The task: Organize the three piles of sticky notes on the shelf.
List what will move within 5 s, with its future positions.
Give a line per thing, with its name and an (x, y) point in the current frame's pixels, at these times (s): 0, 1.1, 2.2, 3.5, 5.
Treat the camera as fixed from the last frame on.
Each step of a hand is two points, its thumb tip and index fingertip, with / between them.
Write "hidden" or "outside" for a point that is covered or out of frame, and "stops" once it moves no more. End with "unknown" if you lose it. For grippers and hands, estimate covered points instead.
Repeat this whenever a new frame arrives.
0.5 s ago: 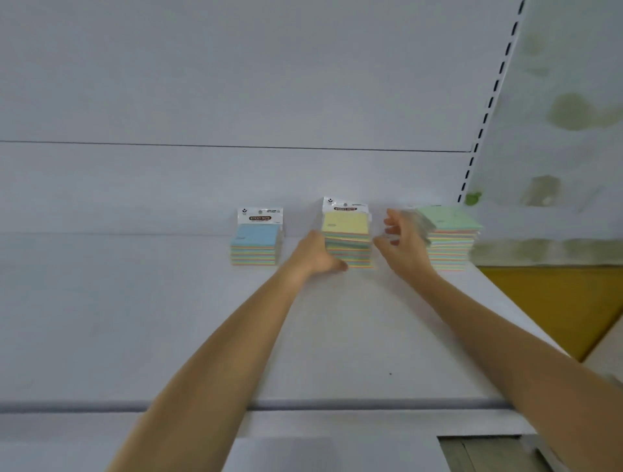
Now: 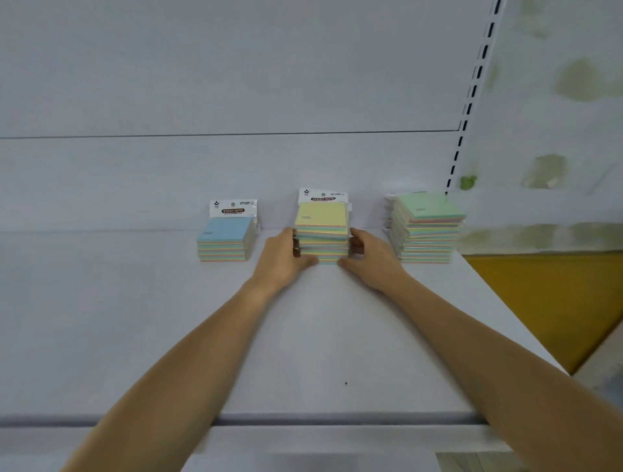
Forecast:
left hand: (317, 257)/(304, 239) (318, 243)/(306, 232) (307, 231)/(301, 217) (309, 241)/(310, 237) (422, 212)/(408, 200)
right hand: (342, 260)/(348, 241) (341, 246)/(343, 224) (351, 235)/(349, 217) (342, 244)/(345, 236) (457, 220)/(459, 207)

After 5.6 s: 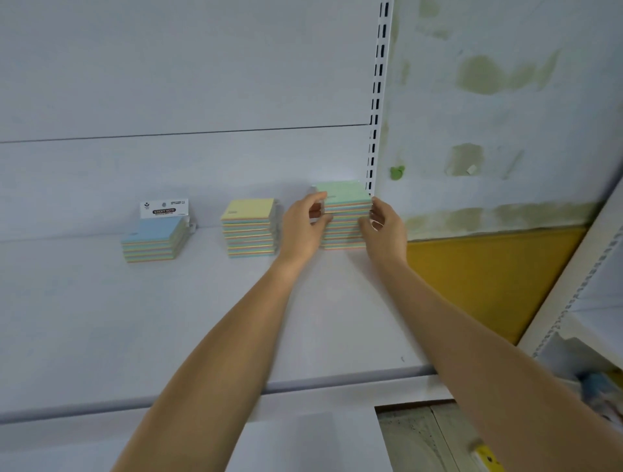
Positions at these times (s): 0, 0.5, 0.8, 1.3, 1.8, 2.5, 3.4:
left hand: (328, 215)/(323, 195) (325, 205)/(317, 195) (328, 207)/(317, 196) (334, 239)/(321, 225) (328, 246)/(318, 228) (329, 235)/(322, 224) (328, 240)/(318, 231)
right hand: (366, 219)/(369, 199) (368, 211)/(369, 197) (359, 223)/(365, 203) (360, 240)/(360, 226) (367, 241)/(363, 228) (367, 231)/(362, 224) (368, 241)/(363, 227)

